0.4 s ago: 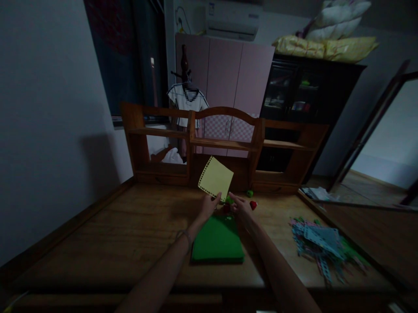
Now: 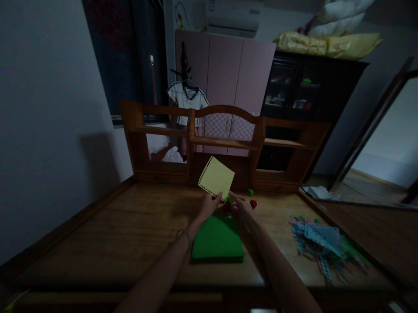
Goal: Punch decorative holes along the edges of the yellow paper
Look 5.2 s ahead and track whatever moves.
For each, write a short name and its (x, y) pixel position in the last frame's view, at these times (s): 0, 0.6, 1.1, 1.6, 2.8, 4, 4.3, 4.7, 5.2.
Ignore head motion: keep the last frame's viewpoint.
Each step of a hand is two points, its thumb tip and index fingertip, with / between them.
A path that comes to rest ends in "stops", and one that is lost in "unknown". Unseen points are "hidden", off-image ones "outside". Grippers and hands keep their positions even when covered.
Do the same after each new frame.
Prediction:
yellow paper sheet: (217, 178) (220, 180) (224, 179) stops

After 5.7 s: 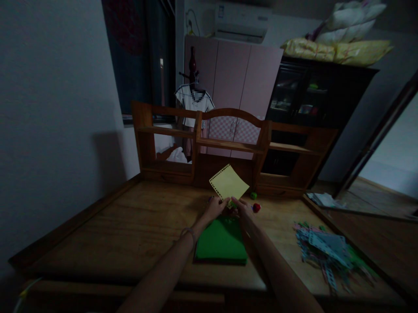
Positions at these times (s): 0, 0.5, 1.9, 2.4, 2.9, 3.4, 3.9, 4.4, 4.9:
yellow paper sheet: (229, 184) (230, 182) (213, 176) (212, 176) (232, 181) (231, 182) (232, 182) (238, 180) (252, 178)
green craft punch: (231, 204) (229, 205) (228, 208) (225, 209) stops
left hand: (230, 199)/(228, 206) (229, 198)/(227, 204) (218, 190)/(217, 199) (217, 190)/(217, 199) (228, 196)/(227, 201) (225, 195)/(225, 198) (225, 195)/(225, 194) (220, 192)/(222, 194) (201, 187)/(205, 189)
right hand: (234, 198)/(232, 203) (232, 199)/(232, 204) (230, 202)/(226, 203) (229, 202)/(227, 201) (239, 197)/(237, 200) (239, 197)/(237, 200) (240, 197)/(238, 201) (243, 195)/(241, 198) (250, 194)/(247, 198)

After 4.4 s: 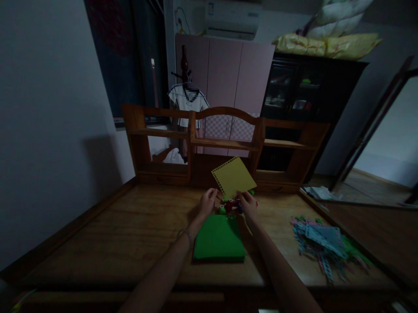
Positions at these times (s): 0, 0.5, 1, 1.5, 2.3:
yellow paper sheet: (234, 178) (247, 175) (246, 175) (219, 181) (199, 177)
left hand: (217, 191)/(219, 193) (198, 188)/(202, 189) (207, 187)/(210, 188) (222, 194)/(222, 199) (209, 188)/(215, 194)
right hand: (240, 193)/(238, 196) (246, 192)/(244, 195) (247, 192)/(245, 197) (235, 194)/(233, 196) (247, 202)/(247, 205)

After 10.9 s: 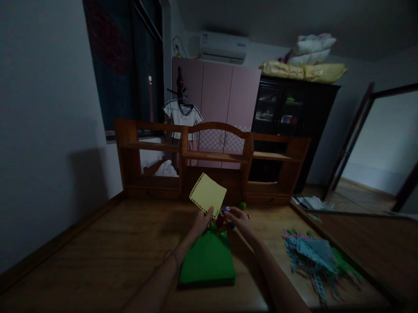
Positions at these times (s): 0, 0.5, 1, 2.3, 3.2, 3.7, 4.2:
yellow paper sheet: (208, 196) (209, 196) (213, 196) (222, 200) stops
purple craft punch: (227, 211) (224, 211) (224, 212) (223, 219) stops
left hand: (214, 209)/(213, 221) (215, 210)/(214, 221) (216, 211)/(218, 216) (218, 212)/(220, 209) stops
right hand: (228, 213)/(226, 210) (225, 215)/(224, 212) (226, 215)/(224, 210) (224, 216)/(221, 217) stops

